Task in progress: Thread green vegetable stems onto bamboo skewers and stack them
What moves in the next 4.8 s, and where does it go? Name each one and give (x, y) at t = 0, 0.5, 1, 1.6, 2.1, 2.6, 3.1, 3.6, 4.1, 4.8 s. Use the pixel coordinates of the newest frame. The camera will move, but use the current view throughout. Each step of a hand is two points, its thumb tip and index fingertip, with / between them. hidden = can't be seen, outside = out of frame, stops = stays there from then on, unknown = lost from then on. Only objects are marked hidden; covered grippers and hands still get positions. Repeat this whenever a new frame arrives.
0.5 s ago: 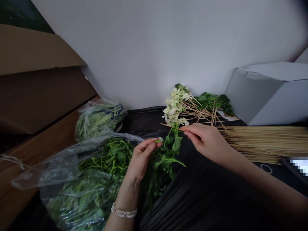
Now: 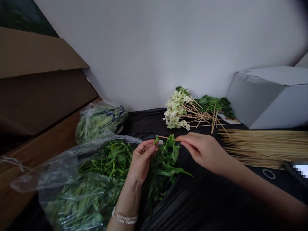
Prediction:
bamboo skewer with greens: (172, 139) (170, 143) (170, 144) (169, 148) (181, 125) (183, 121) (179, 128) (168, 144) stops
left hand: (156, 146)/(154, 141) (155, 145)/(153, 143) (154, 145)/(149, 140) (157, 148)/(152, 139) (159, 147)/(152, 138) (189, 175)/(193, 172) (151, 143)/(148, 139) (154, 144)/(154, 140) stops
right hand: (184, 144)/(176, 142) (182, 147)/(174, 145) (182, 148)/(173, 147) (180, 150)/(173, 151) (192, 135)/(181, 129) (196, 132)/(186, 123) (191, 135)/(182, 130) (182, 149)/(172, 148) stops

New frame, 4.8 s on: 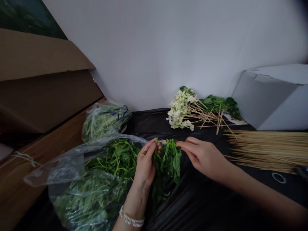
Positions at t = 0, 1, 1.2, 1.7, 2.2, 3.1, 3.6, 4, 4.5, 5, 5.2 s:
bamboo skewer with greens: (171, 143) (171, 146) (171, 147) (171, 147) (190, 115) (176, 136) (172, 143) stops
leafy green stem: (157, 158) (164, 162) (164, 163) (164, 164) hidden hidden hidden hidden hidden hidden hidden
left hand: (157, 143)/(156, 139) (160, 144)/(158, 142) (163, 146)/(161, 145) (167, 148)/(165, 148) (178, 158)/(181, 154) (161, 146)/(161, 142) (159, 146)/(156, 142) (160, 145)/(157, 139) (159, 143)/(159, 141) stops
right hand: (186, 149)/(175, 146) (186, 152)/(174, 148) (185, 153)/(174, 149) (185, 153)/(173, 149) (208, 127)/(194, 115) (192, 140)/(182, 137) (187, 147)/(178, 145) (186, 147)/(178, 145) stops

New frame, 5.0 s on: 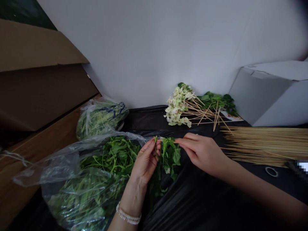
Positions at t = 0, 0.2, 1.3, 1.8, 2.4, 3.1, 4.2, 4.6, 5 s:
bamboo skewer with greens: (169, 141) (169, 140) (188, 106) (184, 110) (177, 120) (168, 136) (166, 141) (165, 143) (166, 137)
left hand: (157, 141)/(156, 139) (158, 141)/(157, 139) (180, 161)/(182, 158) (160, 148)/(159, 145) (161, 150)/(161, 151) (157, 143)/(155, 138) (158, 144)/(156, 142) (159, 144)/(159, 142) (155, 141)/(158, 140)
right hand: (183, 145)/(174, 143) (183, 145)/(174, 144) (206, 121)/(197, 113) (203, 123)/(195, 112) (196, 128)/(186, 126) (190, 141)/(177, 137) (185, 145)/(174, 142) (183, 147)/(172, 145) (185, 142)/(174, 140)

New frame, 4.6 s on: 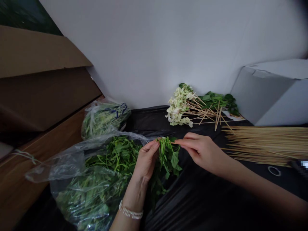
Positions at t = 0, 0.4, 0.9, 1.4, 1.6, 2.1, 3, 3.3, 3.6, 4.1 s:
bamboo skewer with greens: (167, 142) (167, 137) (178, 113) (176, 115) (176, 115) (173, 125) (166, 140) (165, 140) stops
left hand: (161, 143)/(161, 141) (157, 140)/(160, 139) (161, 152)/(166, 151) (166, 155)/(166, 156) (163, 157)/(165, 155) (154, 141)/(153, 137) (154, 141)/(151, 138) (154, 141)/(151, 138) (157, 142)/(154, 140) (162, 144)/(164, 143)
right hand: (184, 145)/(173, 144) (186, 141)/(175, 139) (197, 125)/(188, 118) (197, 127)/(186, 120) (196, 128)/(185, 121) (193, 130)/(185, 129) (186, 143)/(175, 142) stops

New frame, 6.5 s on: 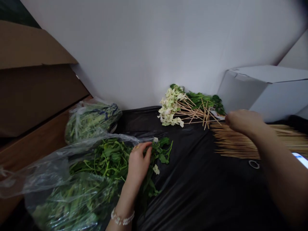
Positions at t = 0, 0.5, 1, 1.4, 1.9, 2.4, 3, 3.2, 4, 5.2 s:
bamboo skewer with greens: hidden (194, 148) (182, 143) (172, 137) (166, 142) (165, 145) (165, 145) (165, 146) (167, 145) (170, 130)
leafy green stem: hidden (168, 165) (169, 164) (169, 159) (170, 160) (170, 161) (170, 160) (170, 160) (169, 160) (168, 143)
left hand: (152, 148)/(154, 143) (159, 152)/(162, 153) (157, 152)/(157, 154) (150, 144)/(153, 140) (155, 146)/(155, 144) (156, 146)/(156, 143) (157, 147)/(156, 145) (158, 148)/(157, 146) (153, 145)/(150, 146) (150, 144)/(146, 143)
right hand: (219, 120)/(221, 124) (196, 150)/(197, 157) unknown

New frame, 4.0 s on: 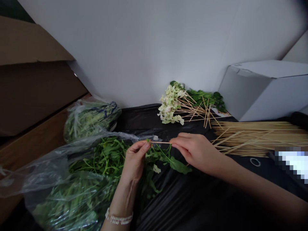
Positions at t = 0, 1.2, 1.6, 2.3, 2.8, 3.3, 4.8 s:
bamboo skewer with greens: (166, 143) (169, 128) (165, 140) (164, 141) (164, 141) (163, 142) (172, 126)
leafy green stem: (168, 158) (168, 141) (168, 150) (168, 151) (168, 151) (168, 152) (173, 139)
leafy green stem: hidden (147, 154) (146, 153) (147, 155) (146, 154) (159, 154) (166, 139)
left hand: (152, 144)/(149, 144) (149, 143)/(145, 141) (146, 142)/(142, 138) (148, 143)/(144, 139) (146, 142)/(145, 139) (156, 145)/(155, 143) (149, 143)/(147, 138)
right hand: (173, 145)/(169, 147) (181, 132)/(175, 132) (176, 142)/(170, 143) (176, 143)/(169, 144) (175, 143)/(169, 146) (173, 145)/(167, 147) (184, 130)/(176, 130)

